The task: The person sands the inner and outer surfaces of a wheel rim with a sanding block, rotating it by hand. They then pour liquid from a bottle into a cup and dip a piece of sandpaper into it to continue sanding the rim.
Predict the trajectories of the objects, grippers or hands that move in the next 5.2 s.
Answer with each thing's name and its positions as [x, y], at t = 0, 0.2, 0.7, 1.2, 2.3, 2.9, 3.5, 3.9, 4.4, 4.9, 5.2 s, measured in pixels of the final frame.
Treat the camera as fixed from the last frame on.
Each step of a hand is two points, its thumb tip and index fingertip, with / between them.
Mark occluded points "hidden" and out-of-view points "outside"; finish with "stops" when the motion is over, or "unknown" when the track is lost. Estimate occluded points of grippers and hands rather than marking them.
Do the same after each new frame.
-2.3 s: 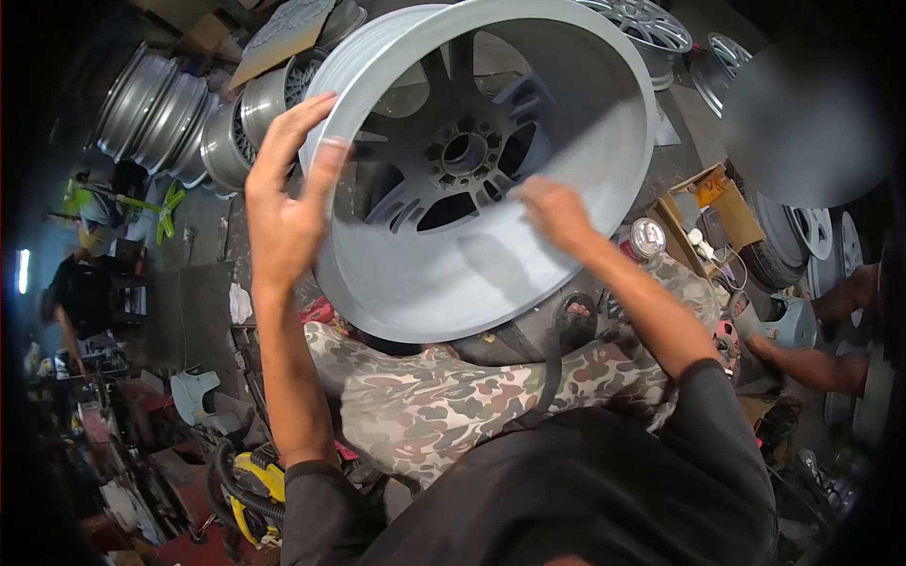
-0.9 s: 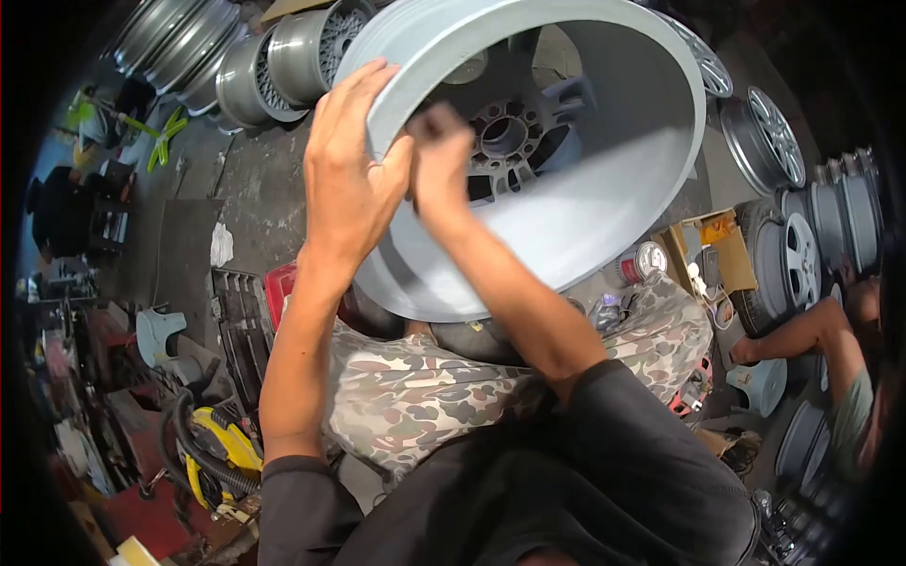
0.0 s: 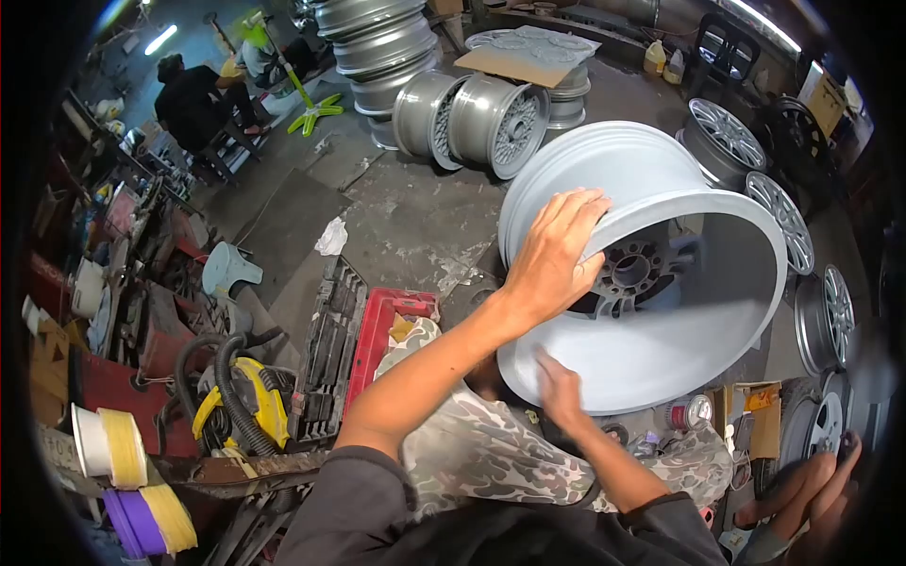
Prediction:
small piece of sandpaper: hidden hidden hidden hidden hidden [647, 363] [658, 334] [664, 317] [601, 330] [535, 324] [624, 368]
left hand: [592, 255]/[607, 207] [595, 257]/[610, 209] [613, 245]/[617, 206] [485, 291]/[483, 260] [465, 380]/[453, 347] [461, 377]/[450, 345] [451, 369]/[441, 340] [445, 367]/[436, 340] [453, 372]/[446, 344] [456, 372]/[448, 344] [443, 383]/[423, 353]
right hand: [553, 365]/[546, 354] [574, 371]/[569, 362] [552, 373]/[547, 353] [533, 361]/[531, 337] [652, 388]/[650, 367] [638, 380]/[633, 363] [569, 249]/[563, 257] [653, 335]/[654, 334] [594, 339]/[591, 338] [544, 337]/[537, 324] [622, 374]/[616, 364]

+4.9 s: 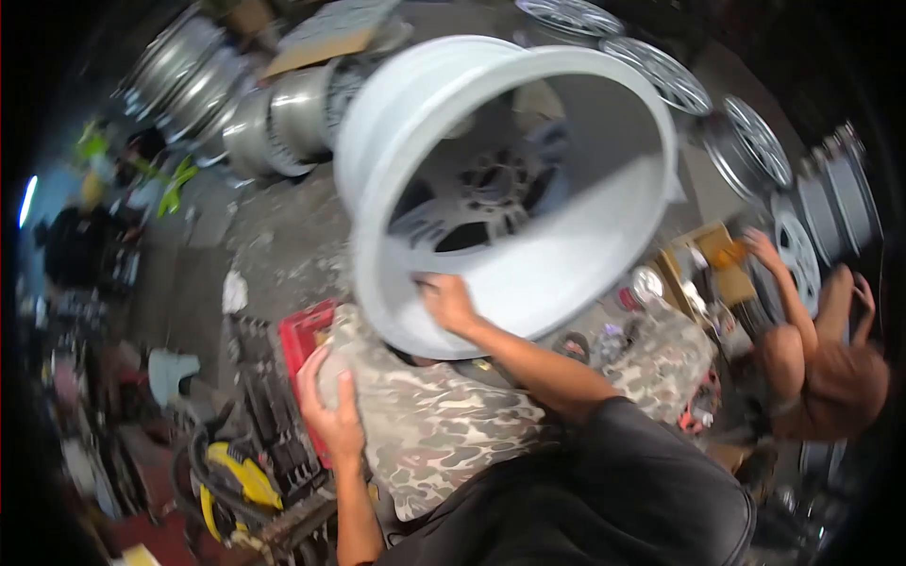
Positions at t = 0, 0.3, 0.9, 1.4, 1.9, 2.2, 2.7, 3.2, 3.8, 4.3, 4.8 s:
small piece of sandpaper: [422, 283] [541, 279] [527, 280] stops
white paper cup: hidden hidden hidden hidden hidden outside [353, 453] [364, 506] [458, 393] [721, 286] [777, 292]
left hand: [345, 375]/[326, 353] [337, 391]/[309, 372] outside unknown
right hand: [437, 291]/[425, 281] [542, 286]/[532, 279] [532, 251]/[530, 241] [637, 260]/[644, 261] [698, 328]/[695, 349] [686, 337]/[692, 357] [605, 348]/[621, 355] [559, 353]/[572, 351] [531, 420]/[542, 371] [699, 299]/[721, 284] [762, 283]/[771, 302]

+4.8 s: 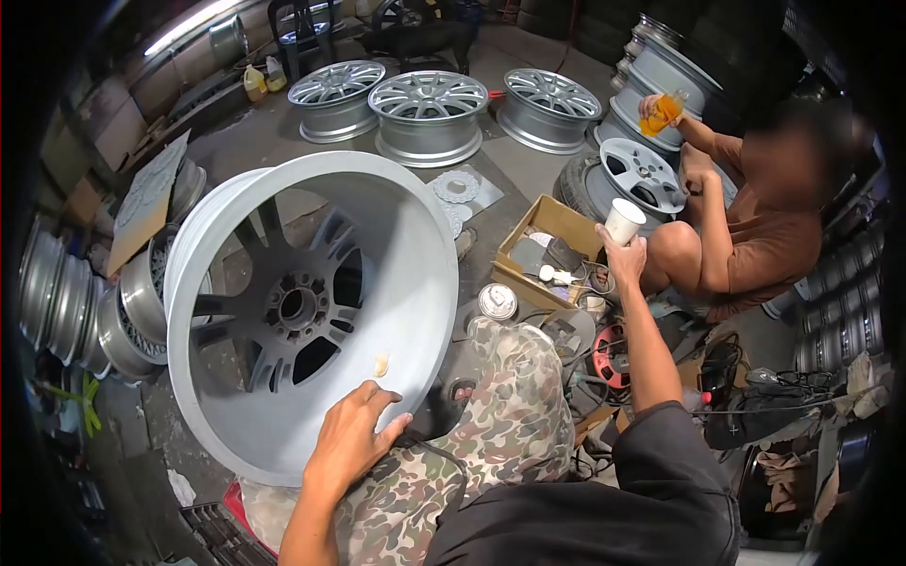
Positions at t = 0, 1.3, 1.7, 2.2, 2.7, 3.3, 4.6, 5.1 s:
white paper cup: [621, 224] [628, 210] [636, 201] [641, 193] [511, 278] [309, 471] hidden hidden
left hand: [407, 420]/[394, 402] [405, 422]/[391, 406] [405, 425]/[393, 408] [405, 426]/[393, 407] [433, 416]/[395, 372] [343, 487]/[262, 461] unknown
right hand: [598, 228]/[621, 236] [604, 221]/[631, 222] [609, 210]/[636, 210] [613, 204]/[643, 204] [468, 312]/[524, 255] [333, 474]/[305, 406] [397, 385]/[396, 355] [401, 381]/[401, 355]

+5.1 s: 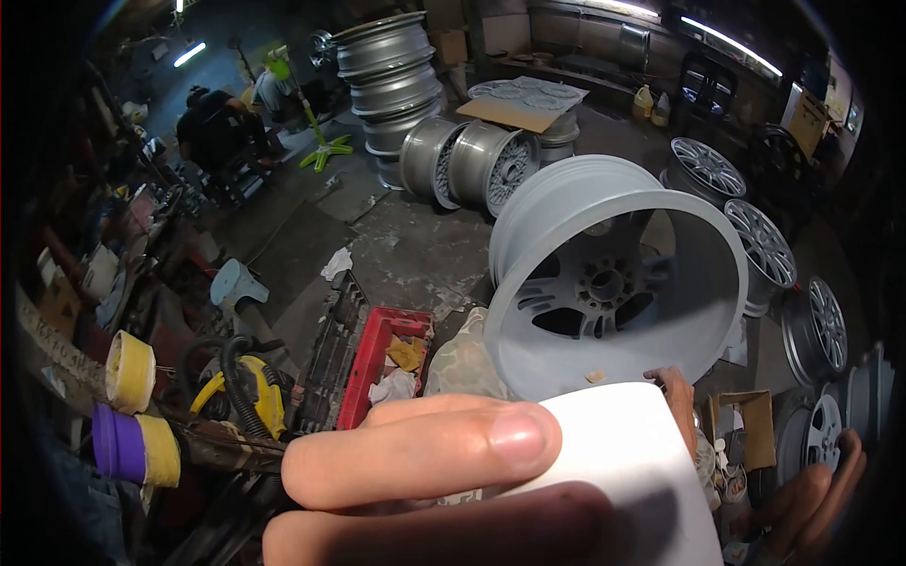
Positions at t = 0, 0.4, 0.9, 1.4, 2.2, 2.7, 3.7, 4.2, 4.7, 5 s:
small piece of sandpaper: [596, 376] [596, 376] [596, 376] [596, 376] [596, 376] [596, 376] [596, 374] [593, 374] [528, 350] [558, 264]
white paper cup: [623, 474] [612, 473] [298, 486] [48, 398] [97, 350] [138, 393] hidden hidden hidden hidden
left hand: outside outside [317, 499]/[259, 429] unknown
right hand: [636, 392]/[650, 380] [637, 393]/[650, 380] [636, 395]/[645, 382] [629, 393]/[638, 382] [632, 404]/[641, 391] [636, 405]/[646, 392] [602, 388]/[600, 384] [591, 386]/[590, 380] [534, 350]/[532, 345] [548, 258]/[543, 258]

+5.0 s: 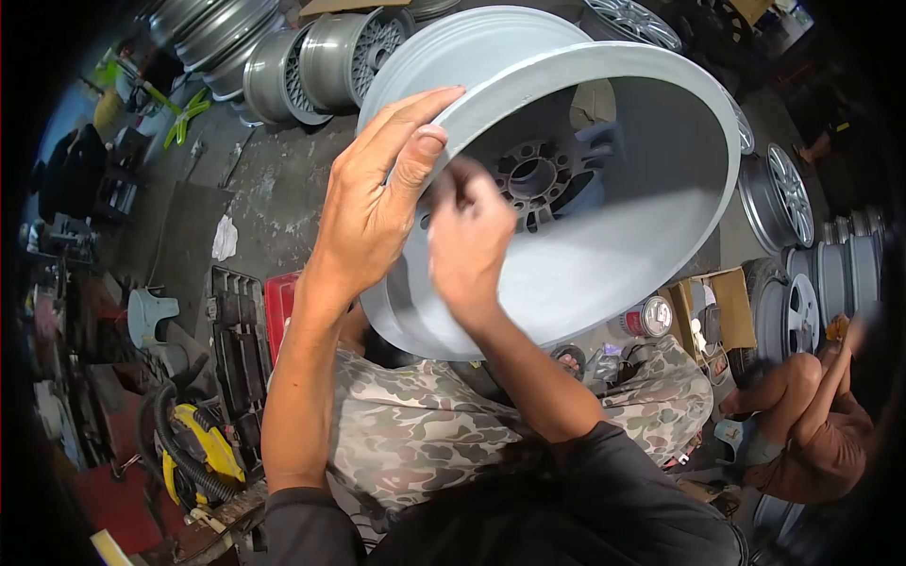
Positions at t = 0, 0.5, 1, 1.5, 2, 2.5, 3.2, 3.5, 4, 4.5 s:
small piece of sandpaper: [456, 178] [486, 251] [471, 249] [502, 241] [424, 270] [489, 134] [433, 283] [521, 259] [508, 260] [502, 140]
left hand: [443, 134]/[452, 100] [462, 174]/[434, 103] [455, 170]/[440, 116] [448, 164]/[436, 122] [432, 155]/[422, 119] [432, 155]/[421, 121] [420, 195]/[421, 116] [421, 196]/[425, 117] [442, 186]/[417, 119] [377, 145]/[392, 122]
right hand: [431, 187]/[425, 184] [491, 249]/[490, 249] [455, 249]/[457, 248] [483, 252]/[478, 252] [439, 263]/[430, 252] [464, 165]/[443, 149] [438, 289]/[428, 274] [514, 271]/[515, 273] [501, 267]/[496, 264] [504, 158]/[495, 147]

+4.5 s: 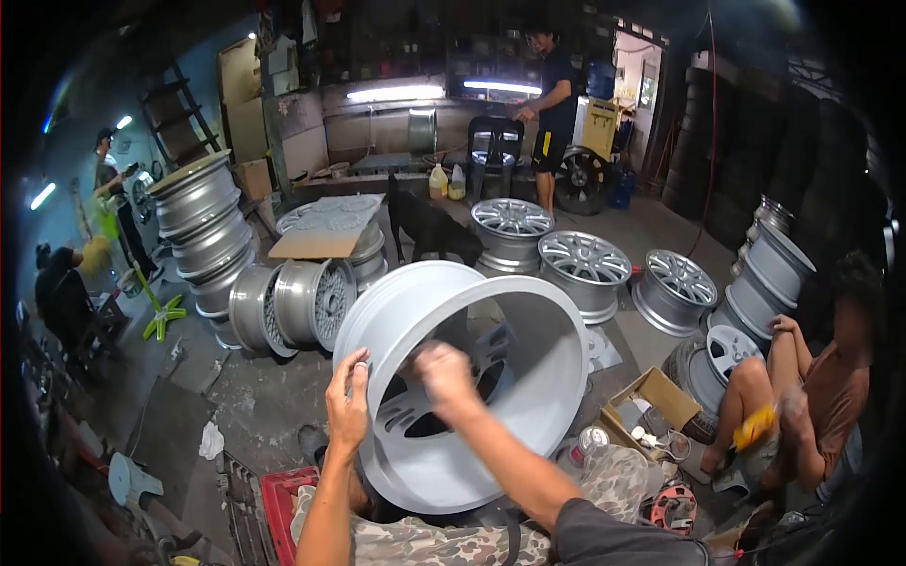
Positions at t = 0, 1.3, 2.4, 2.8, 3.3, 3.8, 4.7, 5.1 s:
gray primed wheel rim: [460, 385] [452, 383] [434, 417] [426, 401] [485, 352] [465, 361] [466, 368] [465, 371]
small piece of sandpaper: [422, 357] [460, 360] hidden hidden hidden hidden [601, 372] [580, 368]
left hand: [360, 366]/[363, 354] [370, 289]/[369, 310] [309, 364]/[317, 380] [290, 436]/[306, 442] [499, 412]/[483, 423] [471, 425]/[459, 432] [385, 406]/[386, 405] [402, 443]/[382, 421]
right hand: [422, 365]/[417, 361] [487, 312]/[458, 345] [506, 408]/[485, 431] [511, 369]/[491, 406] [548, 290]/[543, 309] [556, 336]/[554, 358] [590, 363]/[591, 363] [568, 366]/[572, 363]

